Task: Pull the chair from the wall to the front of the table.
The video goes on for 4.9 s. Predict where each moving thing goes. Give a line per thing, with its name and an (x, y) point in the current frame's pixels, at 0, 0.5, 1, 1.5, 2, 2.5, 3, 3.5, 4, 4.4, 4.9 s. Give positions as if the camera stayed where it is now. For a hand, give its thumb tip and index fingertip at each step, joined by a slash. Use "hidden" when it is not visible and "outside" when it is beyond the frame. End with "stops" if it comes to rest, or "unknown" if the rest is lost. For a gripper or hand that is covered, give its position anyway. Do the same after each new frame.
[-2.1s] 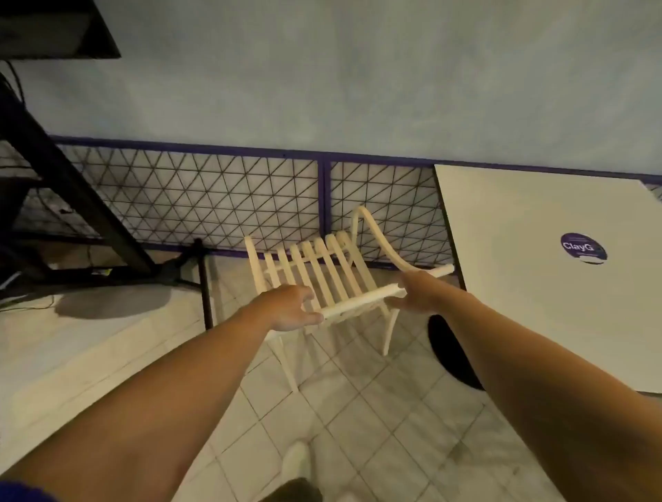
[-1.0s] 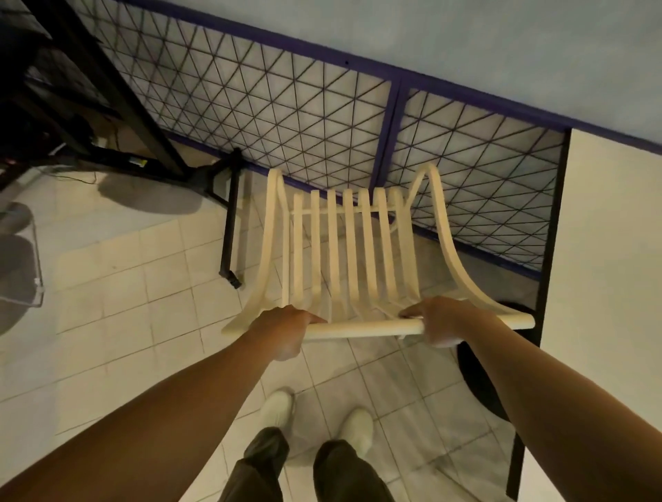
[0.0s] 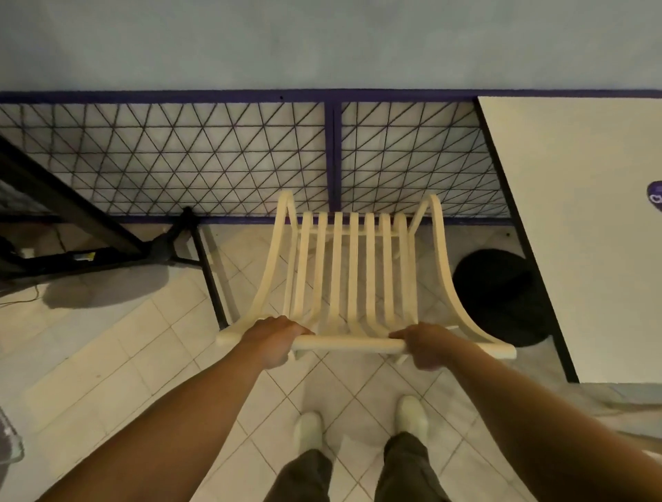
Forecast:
cream slatted armchair: (353, 288) (343, 289) (350, 289) (338, 287) (339, 287) (337, 291) (342, 293) (345, 292) (334, 282) stops
left hand: (278, 347)/(316, 330) (265, 338)/(305, 326) (261, 339)/(308, 325) (260, 339)/(307, 324) (242, 318)/(290, 311) (242, 288)/(286, 301) (252, 303)/(287, 302) (247, 292)/(289, 303) (247, 292)/(284, 300) (242, 280)/(278, 291) (245, 257)/(276, 273)
right hand: (413, 357)/(386, 338) (389, 364)/(369, 342) (409, 369)/(375, 335) (405, 372)/(375, 336) (373, 384)/(352, 340) (347, 392)/(335, 346) (342, 393)/(335, 347) (351, 399)/(339, 347) (345, 399)/(338, 349) (330, 393)/(324, 342) (300, 382)/(307, 333)

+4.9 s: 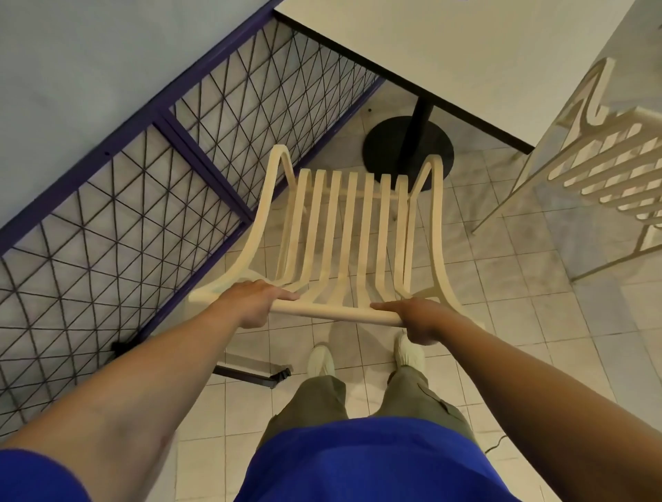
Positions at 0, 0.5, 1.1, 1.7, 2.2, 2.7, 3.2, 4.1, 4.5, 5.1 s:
cream slatted armchair: (345, 248) (336, 248) (342, 248) (323, 236) (300, 228) (297, 232) (293, 229) (267, 231) (264, 233) (260, 236)
left hand: (263, 307)/(301, 290) (251, 298)/(291, 283) (252, 297)/(295, 285) (235, 283)/(279, 271) (200, 257)/(246, 255) (193, 255)/(241, 253) (191, 257)/(241, 254) (164, 252)/(212, 255) (157, 253)/(208, 255) (154, 256)/(206, 258)
right hand: (409, 332)/(372, 300) (393, 334)/(362, 301) (382, 341)/(360, 304) (366, 331)/(342, 291) (316, 325)/(301, 282) (304, 325)/(293, 283) (310, 327)/(289, 283) (273, 331)/(256, 286) (267, 333)/(253, 286) (265, 336)/(250, 290)

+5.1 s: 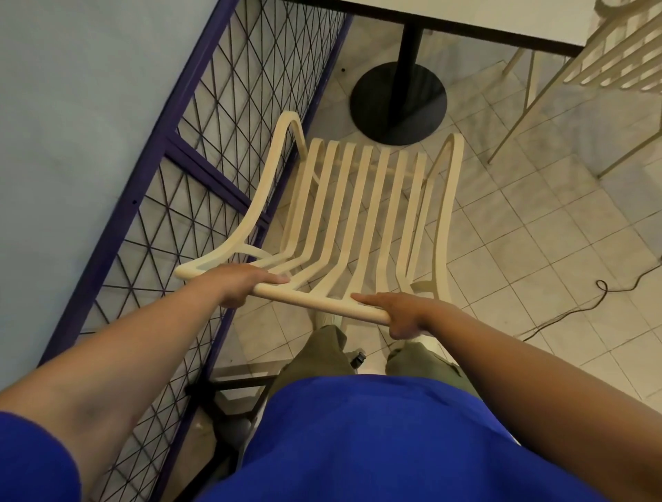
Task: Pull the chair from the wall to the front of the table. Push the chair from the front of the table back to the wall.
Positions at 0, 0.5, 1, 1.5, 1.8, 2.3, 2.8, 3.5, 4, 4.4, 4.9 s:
cream slatted armchair: (346, 234) (346, 238) (341, 241) (341, 240) (342, 241) (343, 227) (344, 228) (329, 163) stops
left hand: (239, 291)/(291, 276) (238, 292)/(292, 277) (228, 289)/(278, 275) (227, 291)/(277, 278) (228, 286)/(280, 273) (235, 270)/(285, 258) (258, 292)/(282, 259) (437, 291)/(427, 266) (592, 310)/(571, 282) (650, 256)/(625, 235) outside
right hand: (391, 332)/(353, 292) (391, 335)/(353, 295) (374, 341)/(339, 296) (374, 342)/(339, 296) (378, 336)/(341, 293) (379, 317)/(346, 276) (374, 319)/(348, 275) (486, 303)/(483, 280) (635, 317)/(627, 300) outside outside

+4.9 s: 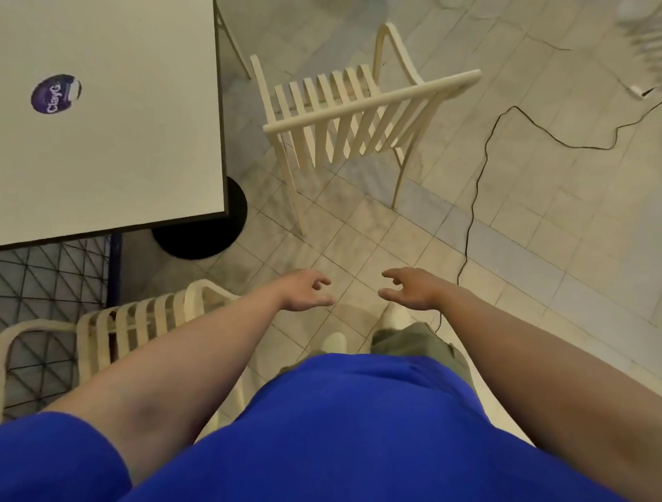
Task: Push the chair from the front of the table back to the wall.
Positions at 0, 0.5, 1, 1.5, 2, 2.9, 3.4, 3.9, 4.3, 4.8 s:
cream slatted armchair: (343, 122) (343, 122) (343, 122) (340, 138) (342, 145) stops
left hand: (337, 301)/(329, 281) (380, 219)/(363, 211) (375, 100)/(360, 92) (337, 130)/(344, 119) (321, 134)/(344, 118) (355, 138)/(368, 115) (374, 134)/(380, 109) (375, 135)/(380, 111) (374, 134)/(379, 110) (386, 130)/(388, 106)
right hand: (378, 290)/(384, 270) (422, 196)/(417, 184) (399, 86)/(391, 72) (419, 107)/(390, 106) (425, 108)/(389, 107) (441, 87)/(407, 92) (449, 75)/(415, 81) (449, 72)/(415, 83) (451, 71)/(415, 81) (455, 65)/(420, 78)

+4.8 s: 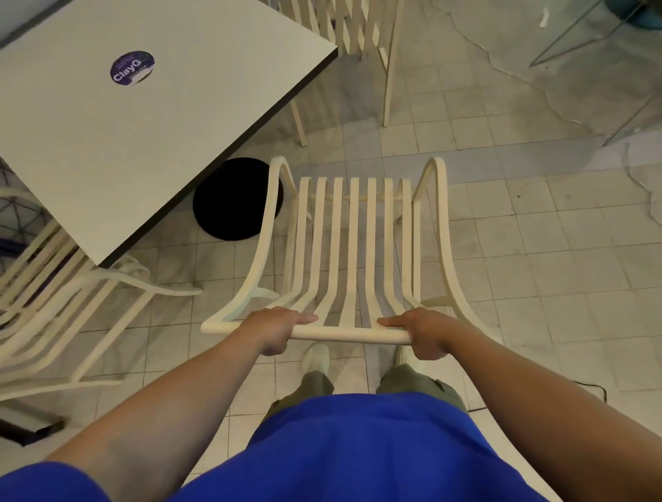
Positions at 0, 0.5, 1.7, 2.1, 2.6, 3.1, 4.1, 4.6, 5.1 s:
left hand: (278, 335)/(318, 311) (314, 348)/(345, 315) (330, 352)/(355, 316) (341, 356)/(364, 316) (379, 357)/(388, 314) (397, 363)/(398, 317) (406, 369)/(409, 318) (400, 379)/(405, 327) (400, 384)/(402, 330)
right hand: (418, 346)/(379, 317) (449, 324)/(405, 303) (466, 307)/(420, 296) (473, 302)/(426, 290) (486, 268)/(440, 269) (495, 259)/(445, 260) (498, 254)/(463, 261) (496, 264)/(464, 270) (496, 266)/(459, 270)

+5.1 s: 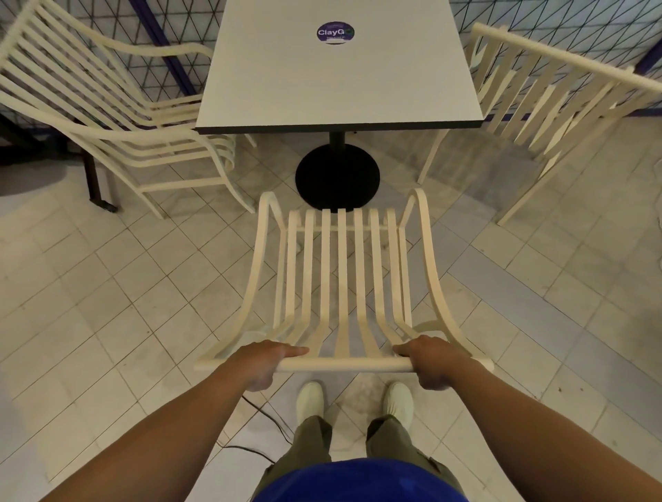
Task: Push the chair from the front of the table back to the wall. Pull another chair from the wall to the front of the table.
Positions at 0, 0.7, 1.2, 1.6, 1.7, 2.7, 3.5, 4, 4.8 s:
cream slatted armchair: (342, 293) (337, 288) (335, 290) (332, 296) (331, 296) (324, 245) stops
left hand: (264, 372)/(307, 344) (258, 364)/(302, 337) (268, 365)/(297, 336) (294, 377)/(307, 338) (305, 374)/(318, 336) (555, 426)/(559, 392) (645, 338)/(636, 320) (651, 210)/(639, 203) (574, 45)/(569, 36)
right hand: (421, 378)/(393, 352) (413, 370)/(389, 347) (404, 372)/(386, 349) (386, 371)/(382, 331) (389, 366)/(388, 326) (617, 449)/(624, 413) outside outside (624, 49)/(614, 38)

